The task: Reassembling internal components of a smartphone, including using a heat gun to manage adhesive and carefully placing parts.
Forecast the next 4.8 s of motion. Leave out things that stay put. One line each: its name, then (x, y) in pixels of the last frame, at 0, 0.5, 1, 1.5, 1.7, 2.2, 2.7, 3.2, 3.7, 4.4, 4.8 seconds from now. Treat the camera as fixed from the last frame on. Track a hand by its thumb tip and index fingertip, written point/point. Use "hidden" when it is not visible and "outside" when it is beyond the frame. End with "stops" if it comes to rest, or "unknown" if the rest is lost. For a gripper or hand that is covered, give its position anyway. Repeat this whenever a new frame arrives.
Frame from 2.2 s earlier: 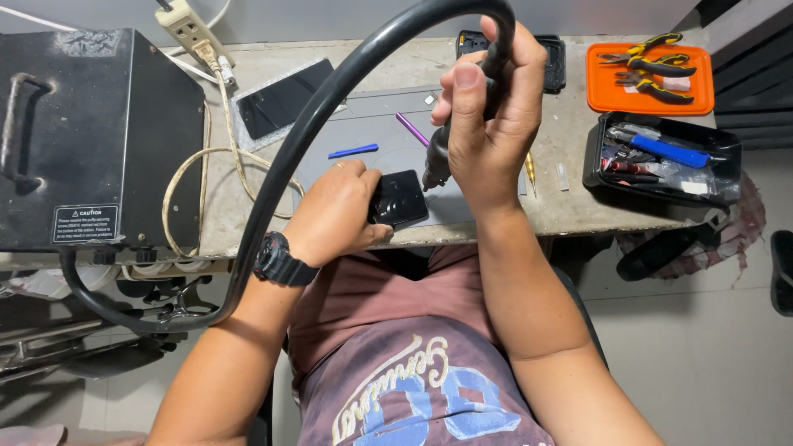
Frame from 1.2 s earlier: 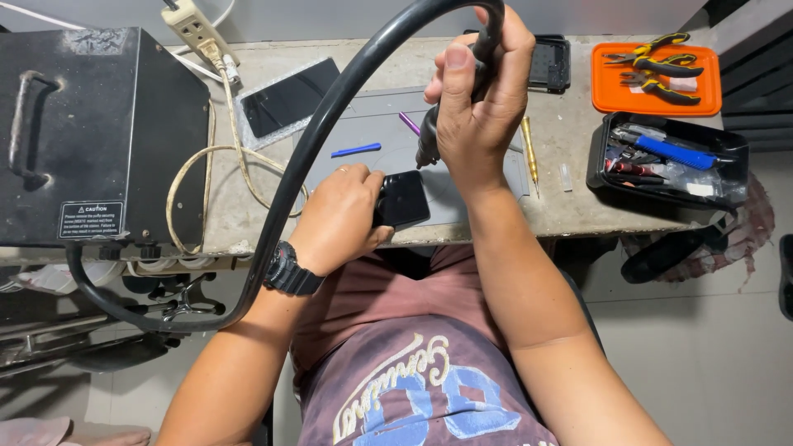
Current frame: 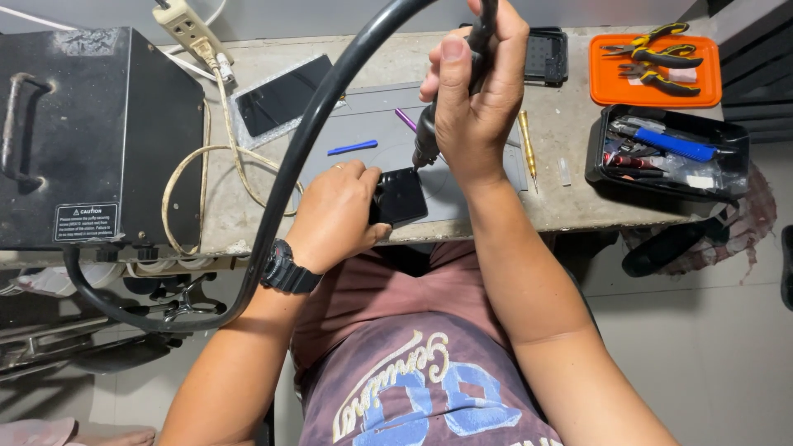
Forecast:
black hot air gun handpiece: (449, 99) (462, 134) (450, 102) (458, 123) (456, 125) (436, 91) (449, 86) (465, 102) (464, 101) (459, 132) (463, 133)
left hand: (382, 228)/(365, 195) (382, 229)/(364, 192) (382, 228)/(369, 190) (380, 230)/(363, 195) (381, 229)/(364, 194) (383, 228)/(370, 190) (380, 230)/(374, 178) stops
right hand: (457, 40)/(471, 4) (475, 73)/(482, 36) (459, 42)/(471, 6) (471, 58)/(479, 23) (469, 61)/(477, 26) (440, 20)/outside (461, 5)/(466, 12) (481, 34)/outside (487, 40)/(497, 1) (474, 73)/(481, 39) (477, 76)/(485, 41)

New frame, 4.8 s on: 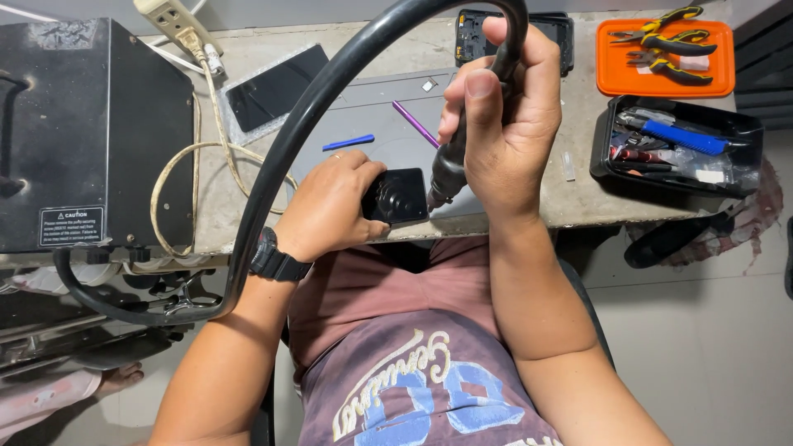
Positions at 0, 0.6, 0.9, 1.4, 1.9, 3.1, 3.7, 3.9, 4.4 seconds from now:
black hot air gun handpiece: (466, 134) (452, 99) (454, 107) (461, 140) (458, 114) (457, 111) (462, 141) (466, 139) (455, 103)
right hand: (482, 73)/(490, 33) (464, 31)/(474, 2) (466, 37)/(476, 4) (478, 79)/(485, 36) (477, 43)/(488, 10) (469, 39)/(476, 8) (480, 84)/(487, 42) (483, 81)/(490, 42) (471, 35)/(479, 19)

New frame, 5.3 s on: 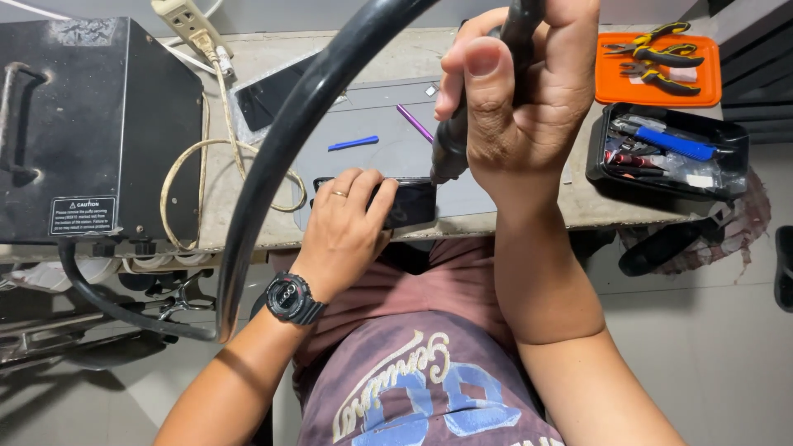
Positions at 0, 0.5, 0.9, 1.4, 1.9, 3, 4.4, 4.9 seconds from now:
black hot air gun handpiece: (471, 109) (472, 108) (478, 111) (485, 116) (476, 127) (460, 102) outside outside
phone screen panel with copper backing: (384, 206) (384, 206) (384, 207) (385, 206) (388, 195) (381, 176) hidden hidden
left hand: (376, 217)/(389, 183) (379, 223)/(391, 186) (380, 219)/(392, 186) (381, 219)/(394, 187) (381, 222)/(391, 174) (393, 199)/(382, 157) (383, 189)/(369, 176) (348, 181)/(334, 167)
right hand: (484, 46)/(504, 13) (485, 45)/(506, 5) (504, 53)/(520, 16) (515, 54)/(523, 35) (496, 72)/(515, 32) (488, 12)/(499, 3) outside outside

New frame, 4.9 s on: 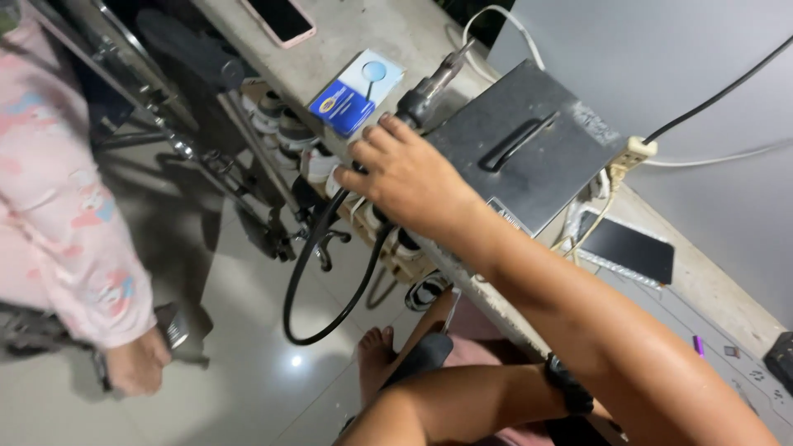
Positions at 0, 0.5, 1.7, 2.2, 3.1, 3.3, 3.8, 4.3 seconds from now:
smartphone body with exposed battery: hidden hidden (614, 375) (706, 411) outside outside outside outside
phone screen panel with copper backing: hidden hidden (620, 378) (687, 393) hidden hidden hidden hidden
left hand: (558, 326)/(553, 305) (526, 316)/(528, 296) (597, 408)/(624, 354) (723, 410)/(714, 391) (723, 427)/outside outside outside outside
right hand: (364, 180)/(347, 176) (358, 193)/(353, 184) outside/(759, 438) outside outside outside outside outside

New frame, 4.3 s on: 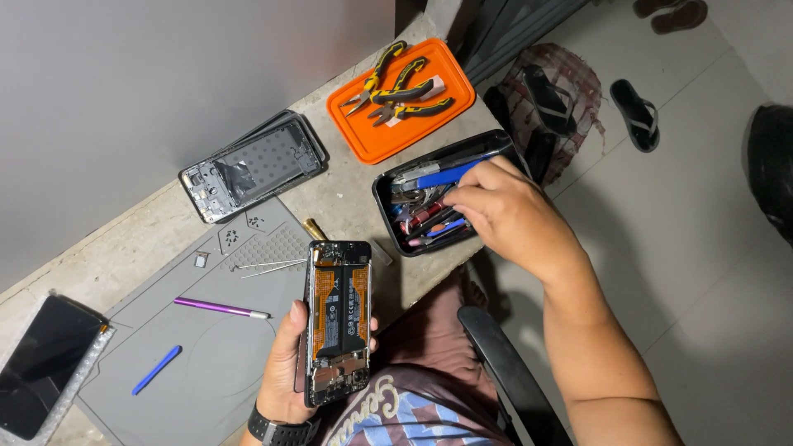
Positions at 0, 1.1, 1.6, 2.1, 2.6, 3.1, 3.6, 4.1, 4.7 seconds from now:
smartphone body with exposed battery: (338, 321) (330, 334) (318, 349) (322, 356) (319, 357) (268, 383) (243, 398) (213, 423) (245, 424)
flat metal pry tool: hidden (421, 211) (447, 180) (469, 186) (433, 221) (300, 342) (245, 301) (242, 331) (221, 330)
left hand: (295, 305)/(351, 291) (285, 322)/(347, 307) (270, 339)/(333, 311) (274, 344)/(337, 316) (273, 349)/(335, 329) (257, 391)/(262, 345) (240, 403)/(232, 364) (154, 407)/(235, 382) (193, 400)/(272, 377)
right hand: (456, 200)/(446, 200) (430, 194)/(431, 194) (472, 151)/(476, 152) (506, 150)/(512, 151) (424, 230)/(396, 208) (281, 349)/(257, 312) (236, 325)/(226, 305) (218, 335)/(202, 342) (199, 354)/(191, 359)

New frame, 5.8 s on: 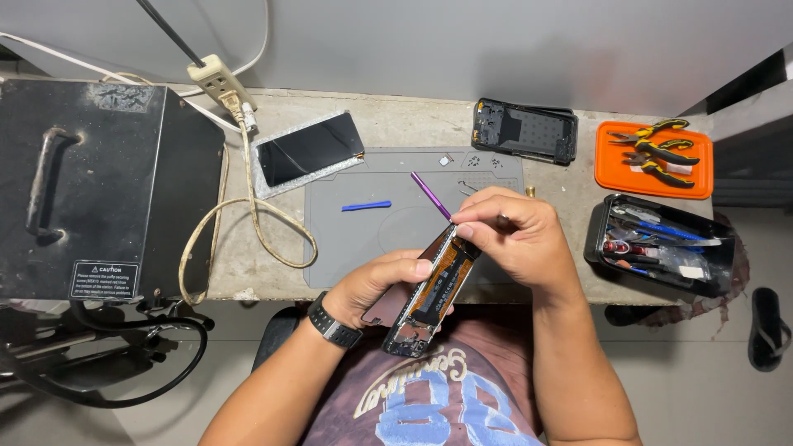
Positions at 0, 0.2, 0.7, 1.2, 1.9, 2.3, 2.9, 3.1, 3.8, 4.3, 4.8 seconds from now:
smartphone body with exposed battery: (434, 290) (438, 292) (449, 277) (450, 237) (461, 240) (468, 236) (476, 234) (476, 235) (490, 240) (498, 239) (518, 230)
phone screen panel with copper backing: (399, 295) (401, 295) (408, 270) (415, 246) (406, 244) (401, 242) (393, 230) (388, 229) (374, 228) (373, 228) (367, 222)
left hand: (432, 272)/(456, 269) (438, 277)/(462, 268) (450, 264)/(448, 247) (448, 228)/(432, 216) (445, 226)/(431, 223) (439, 219)/(430, 225) (427, 205)/(431, 182) (422, 203)/(430, 183) (403, 205)/(430, 204) (395, 207)/(430, 205) (384, 196)/(419, 196)
right hand: (456, 228)/(455, 224) (456, 229)/(456, 225) (461, 212)/(461, 201) (443, 244)/(448, 190) (450, 229)/(448, 186) (455, 225)/(448, 186) (468, 215)/(453, 189) (470, 216)/(452, 192) (484, 219)/(454, 206) (497, 218)/(460, 206) (528, 201)/(488, 187)

